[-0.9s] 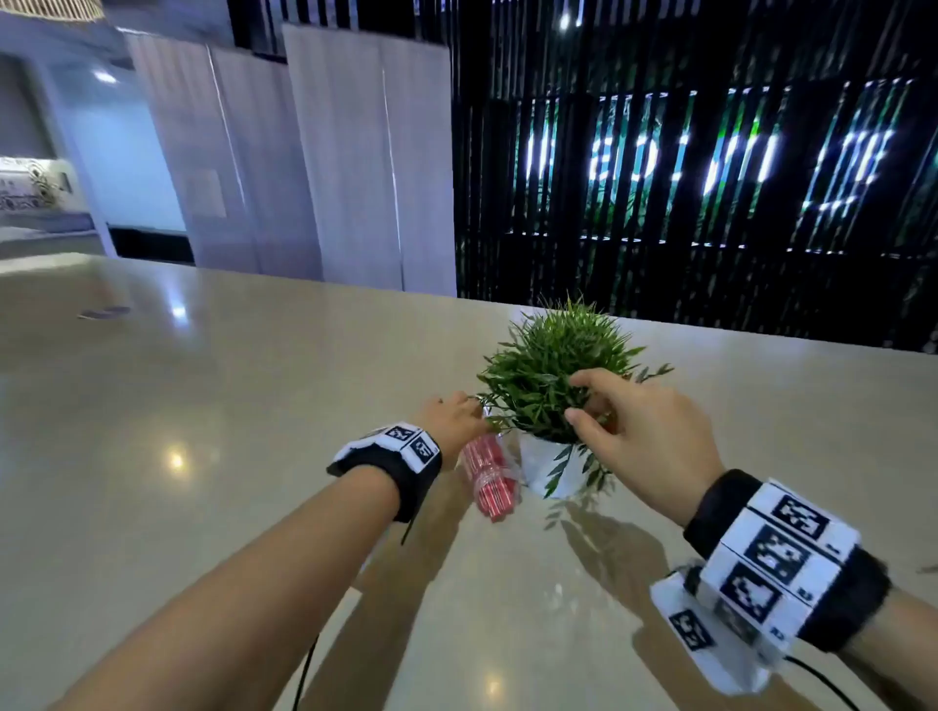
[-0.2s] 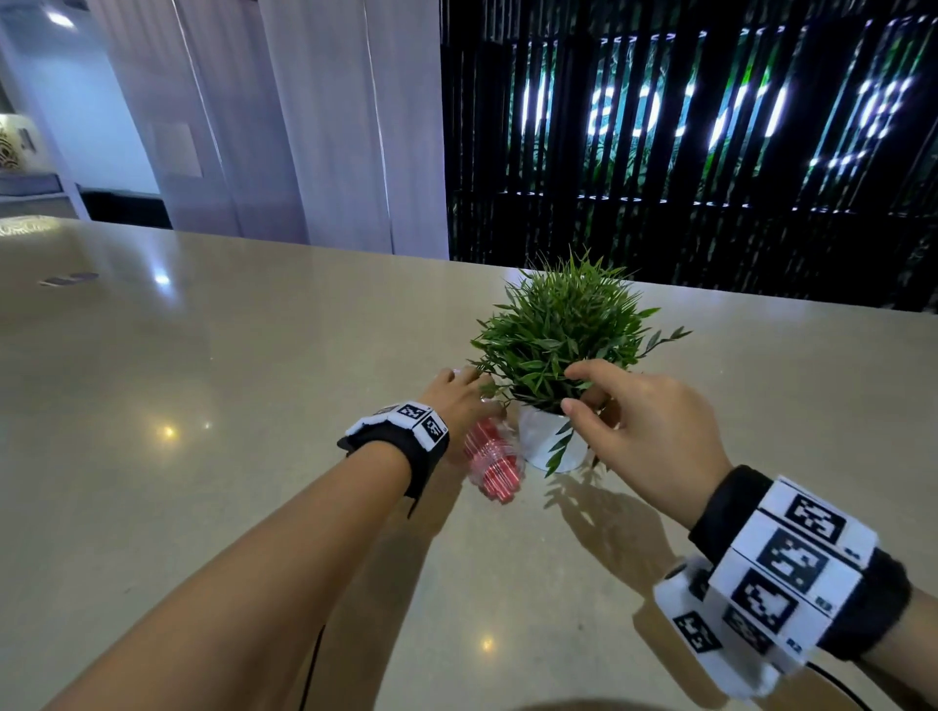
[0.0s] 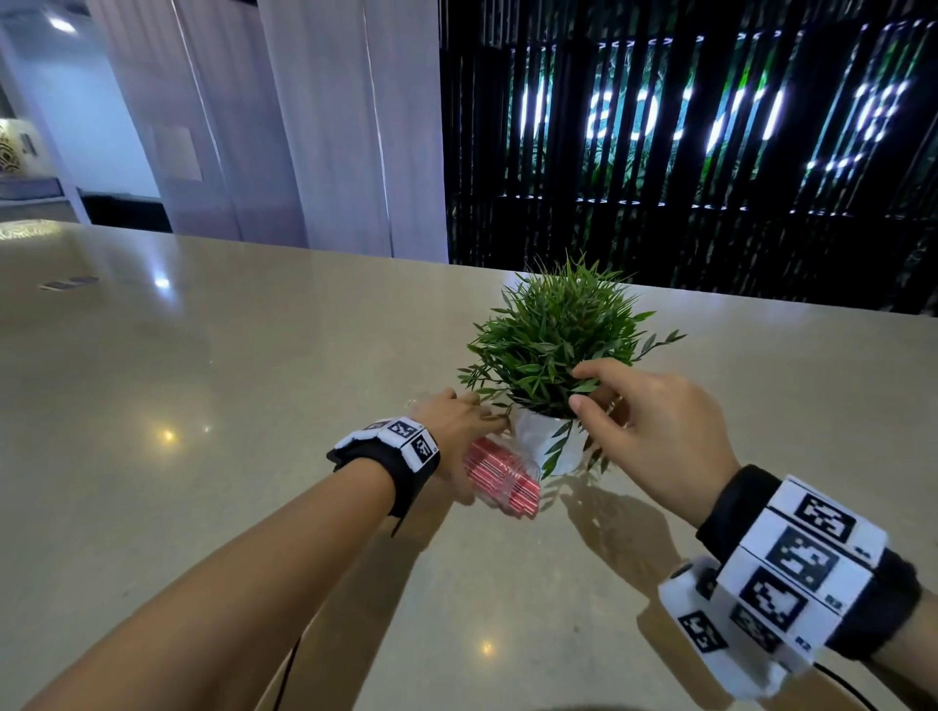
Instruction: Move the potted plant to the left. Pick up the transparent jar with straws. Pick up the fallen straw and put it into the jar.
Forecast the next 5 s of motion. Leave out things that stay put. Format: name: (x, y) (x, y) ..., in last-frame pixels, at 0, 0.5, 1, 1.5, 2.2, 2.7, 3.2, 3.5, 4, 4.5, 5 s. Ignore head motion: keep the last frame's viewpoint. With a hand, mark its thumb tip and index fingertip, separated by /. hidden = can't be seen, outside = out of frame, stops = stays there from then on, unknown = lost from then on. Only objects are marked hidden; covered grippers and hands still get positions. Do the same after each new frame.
transparent jar with red straws: (487, 466) (525, 468) (730, 438) outside (934, 486) outside outside outside outside outside outside
left hand: (482, 499)/(501, 430) (556, 489)/(536, 423) (788, 444)/(682, 391) outside/(866, 326) outside/(901, 379) outside/(927, 426) outside/(896, 435) outside/(904, 450) outside/(917, 427) outside outside
right hand: (571, 392)/(565, 368) (639, 387)/(621, 384) (752, 403)/(788, 294) outside outside outside outside outside outside outside outside

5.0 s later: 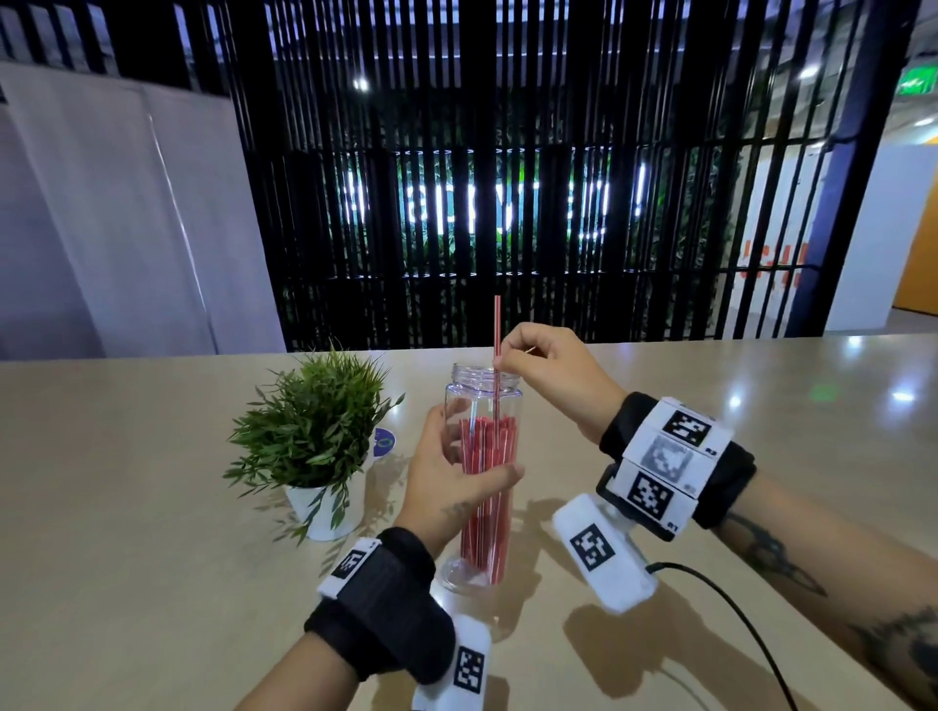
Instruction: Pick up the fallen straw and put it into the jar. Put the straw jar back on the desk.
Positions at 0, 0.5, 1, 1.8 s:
transparent jar with red straws: (479, 476) (471, 470) (479, 476) (432, 434)
left hand: (527, 471)/(480, 397) (521, 461)/(470, 390) (526, 451)/(474, 394) (455, 430)/(436, 402)
right hand: (493, 356)/(504, 368) (538, 352)/(533, 349) (495, 483)/(481, 446) (446, 457)/(452, 408)

